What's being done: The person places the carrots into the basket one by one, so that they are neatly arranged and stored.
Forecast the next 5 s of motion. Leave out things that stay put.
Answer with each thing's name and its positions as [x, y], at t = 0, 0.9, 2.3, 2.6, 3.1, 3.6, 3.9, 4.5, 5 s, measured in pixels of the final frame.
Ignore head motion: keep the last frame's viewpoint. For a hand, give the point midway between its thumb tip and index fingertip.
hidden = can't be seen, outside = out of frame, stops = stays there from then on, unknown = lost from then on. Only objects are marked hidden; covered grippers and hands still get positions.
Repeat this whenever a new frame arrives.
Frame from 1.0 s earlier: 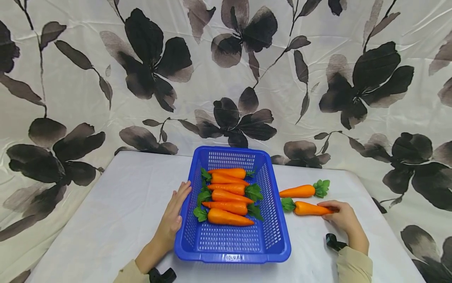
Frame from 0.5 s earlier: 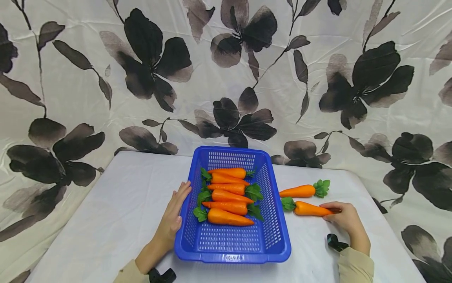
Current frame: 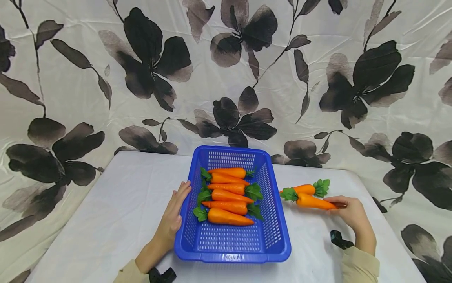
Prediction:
orange carrot with green leaves: [311, 202] [293, 180] [226, 214] [225, 226] [225, 228] stops
right hand: [315, 204] [300, 186] [238, 209] [237, 219] [238, 225] [238, 229] [238, 231] [238, 227] [243, 211]

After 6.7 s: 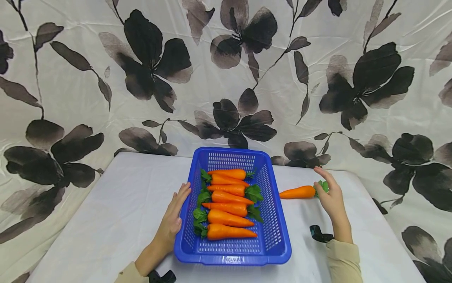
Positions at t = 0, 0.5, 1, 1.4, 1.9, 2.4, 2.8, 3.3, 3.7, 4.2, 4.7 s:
orange carrot with green leaves: [302, 193] [302, 193] [302, 193] [303, 198] [304, 198] [307, 188] [307, 180] [298, 170] [271, 172] [241, 201] [234, 233]
right hand: [307, 175] [303, 186] [300, 191] [300, 195] [300, 196] [305, 189] [304, 181] [295, 173] [271, 176] [243, 201] [237, 230]

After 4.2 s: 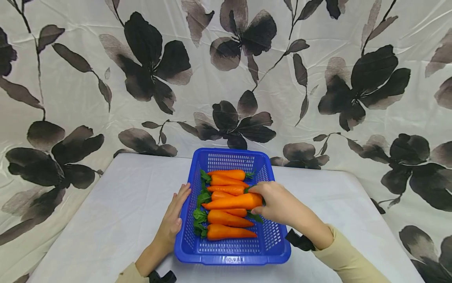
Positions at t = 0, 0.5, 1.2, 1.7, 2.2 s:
orange carrot with green leaves: [240, 202] [234, 233] [233, 245] stops
right hand: [242, 202] [237, 230] [238, 243] [240, 242] unknown

